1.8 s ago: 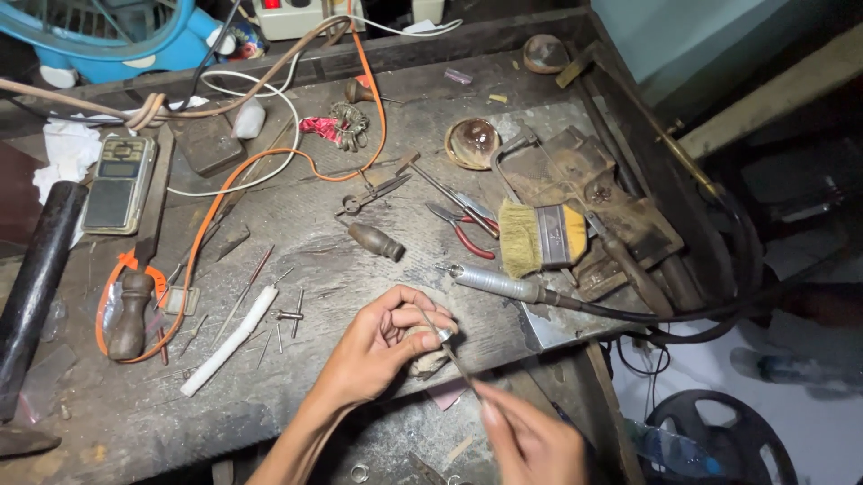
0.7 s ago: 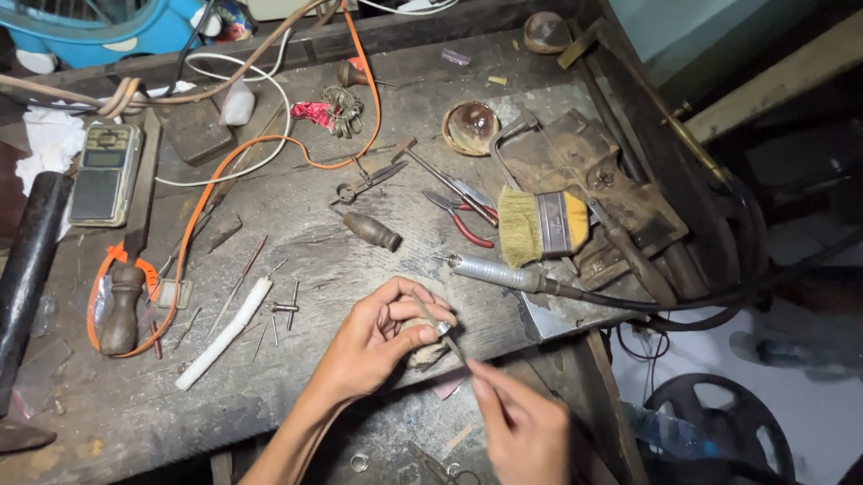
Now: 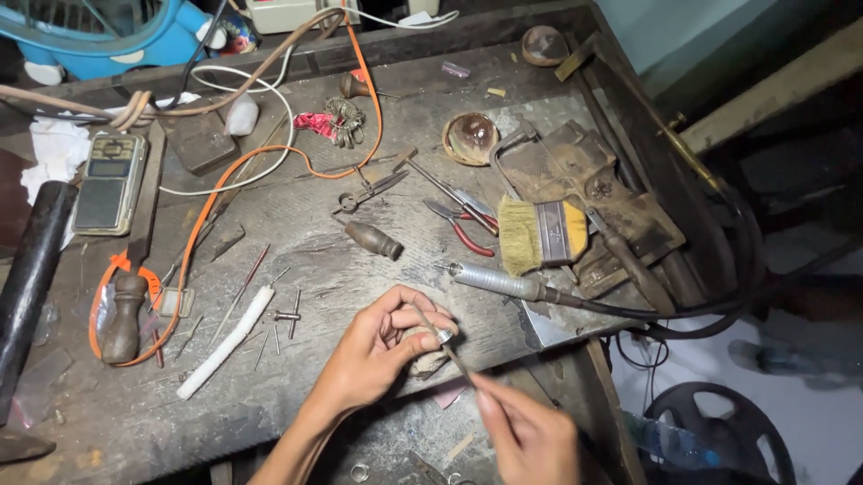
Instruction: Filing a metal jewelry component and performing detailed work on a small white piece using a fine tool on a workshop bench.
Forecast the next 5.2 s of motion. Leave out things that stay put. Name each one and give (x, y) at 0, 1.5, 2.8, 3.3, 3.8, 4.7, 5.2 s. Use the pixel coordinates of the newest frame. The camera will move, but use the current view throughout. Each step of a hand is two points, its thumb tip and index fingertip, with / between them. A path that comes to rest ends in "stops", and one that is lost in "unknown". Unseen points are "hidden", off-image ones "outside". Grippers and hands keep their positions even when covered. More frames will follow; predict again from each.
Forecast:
slim metal hand file with red handle: (457, 362) (476, 387) (469, 387) (466, 381) (459, 358) (462, 357) (451, 341)
right hand: (479, 406)/(475, 377) (494, 427)/(489, 398) (491, 428)/(479, 398) (485, 421)/(475, 389) (484, 405)/(473, 380) (488, 400)/(476, 375) (479, 385)/(467, 361)

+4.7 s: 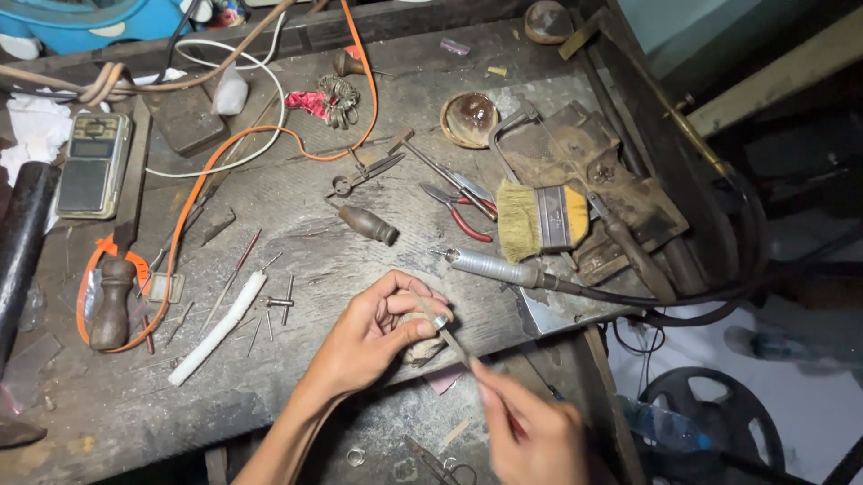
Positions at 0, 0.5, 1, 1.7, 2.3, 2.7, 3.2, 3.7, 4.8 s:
slim metal hand file with red handle: (457, 349) (447, 332) (437, 323) (464, 366) (436, 326) (447, 333) (435, 318) (444, 336) (452, 342)
right hand: (484, 392)/(472, 367) (475, 376)/(463, 352) (468, 366)/(456, 341) (482, 408)/(476, 381) (464, 369)/(453, 349) (471, 377)/(462, 356) (459, 361)/(449, 339) (474, 383)/(463, 356) (480, 388)/(469, 364)

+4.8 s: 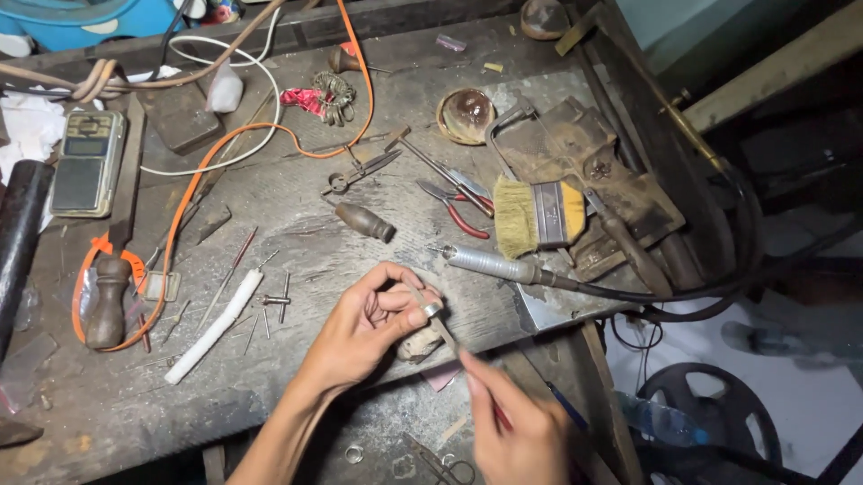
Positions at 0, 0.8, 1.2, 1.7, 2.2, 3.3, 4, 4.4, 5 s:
slim metal hand file with red handle: (448, 337) (457, 351) (449, 342) (454, 357) (465, 374) (465, 365) (432, 316) (428, 307) (472, 370)
left hand: (426, 315)/(418, 294) (438, 324)/(445, 319) (438, 323)/(440, 325) (437, 326)/(436, 328) (435, 325)/(434, 329) (428, 315)/(408, 286) (423, 316)/(386, 291) stops
right hand: (475, 382)/(465, 358) (484, 387)/(471, 366) (470, 381)/(460, 361) (473, 395)/(468, 373) (481, 405)/(478, 383) (494, 401)/(479, 376) (463, 364)/(451, 342) (458, 355)/(446, 334) (500, 407)/(482, 388)

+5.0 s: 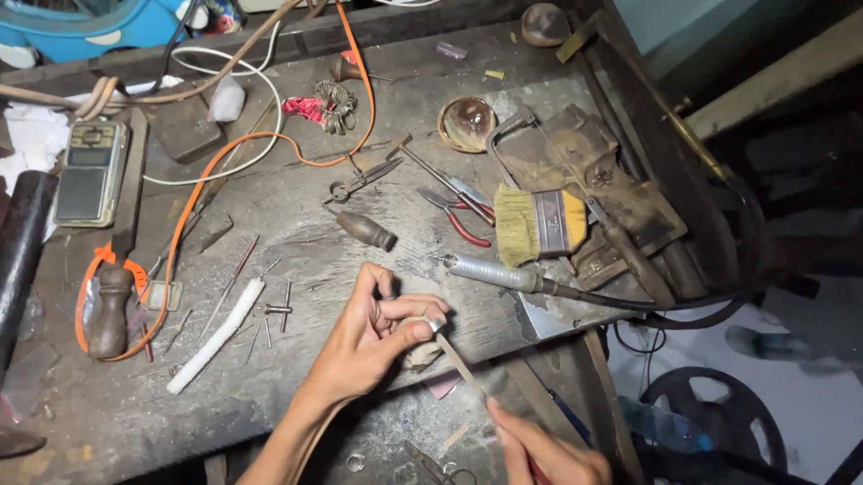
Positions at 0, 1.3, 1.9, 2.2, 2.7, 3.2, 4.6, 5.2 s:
slim metal hand file with red handle: (473, 381) (478, 388) (442, 333) (474, 386) (452, 355) (435, 321) (479, 392) (492, 379)
right hand: (501, 419)/(483, 400) (512, 421)/(494, 402) (469, 375)/(460, 354) (490, 426)/(482, 395) (480, 398)/(466, 374) (470, 370)/(454, 350) (509, 427)/(504, 414) (516, 414)/(510, 402)

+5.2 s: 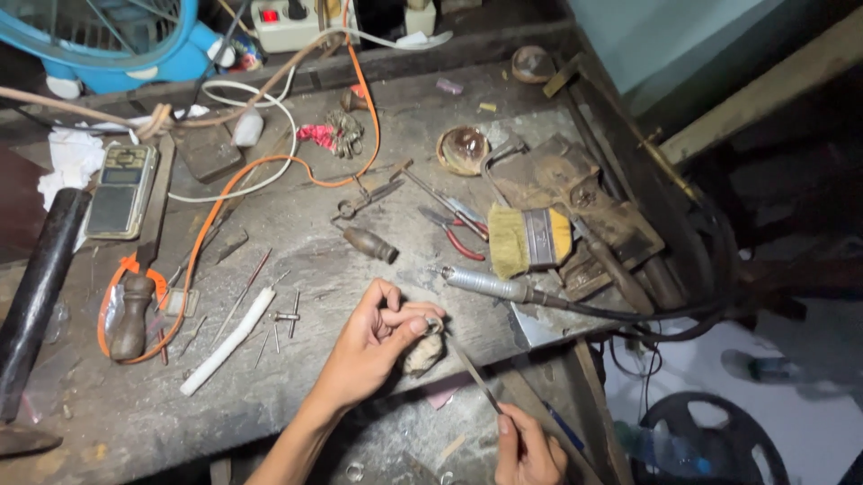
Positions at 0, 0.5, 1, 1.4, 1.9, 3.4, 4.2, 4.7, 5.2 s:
slim metal hand file with red handle: (484, 388) (486, 398) (482, 396) (477, 395) (488, 396) (432, 333) (432, 327) (431, 328) (443, 347)
left hand: (420, 323)/(395, 318) (430, 325)/(436, 309) (432, 335)/(431, 326) (436, 341)/(429, 337) (434, 341)/(433, 327) (426, 338)/(404, 311) (427, 336)/(403, 315) (427, 336)/(395, 317) (428, 335)/(394, 318)
right hand: (507, 421)/(501, 411) (507, 425)/(502, 415) (503, 424)/(498, 413) (504, 425)/(496, 416) (508, 423)/(505, 412) (462, 375)/(450, 354) (462, 368)/(450, 347) (461, 368)/(449, 345) (474, 389)/(464, 366)

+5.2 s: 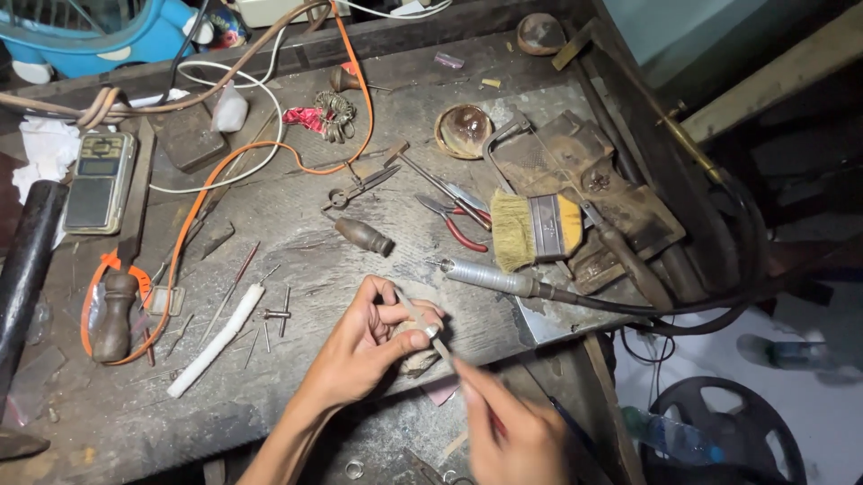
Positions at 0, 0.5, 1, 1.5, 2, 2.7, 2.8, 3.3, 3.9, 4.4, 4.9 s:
slim metal hand file with red handle: (441, 348) (458, 370) (468, 388) (470, 393) (463, 380) (434, 339) (467, 386) (474, 389) (455, 363) (448, 355) (439, 338)
right hand: (475, 393)/(464, 368) (490, 411)/(474, 389) (497, 423)/(482, 394) (492, 429)/(478, 399) (481, 417)/(472, 390) (464, 385)/(452, 359) (491, 420)/(477, 391) (498, 429)/(485, 398) (481, 404)/(469, 379) (478, 397)/(467, 370) (467, 383)/(457, 358)

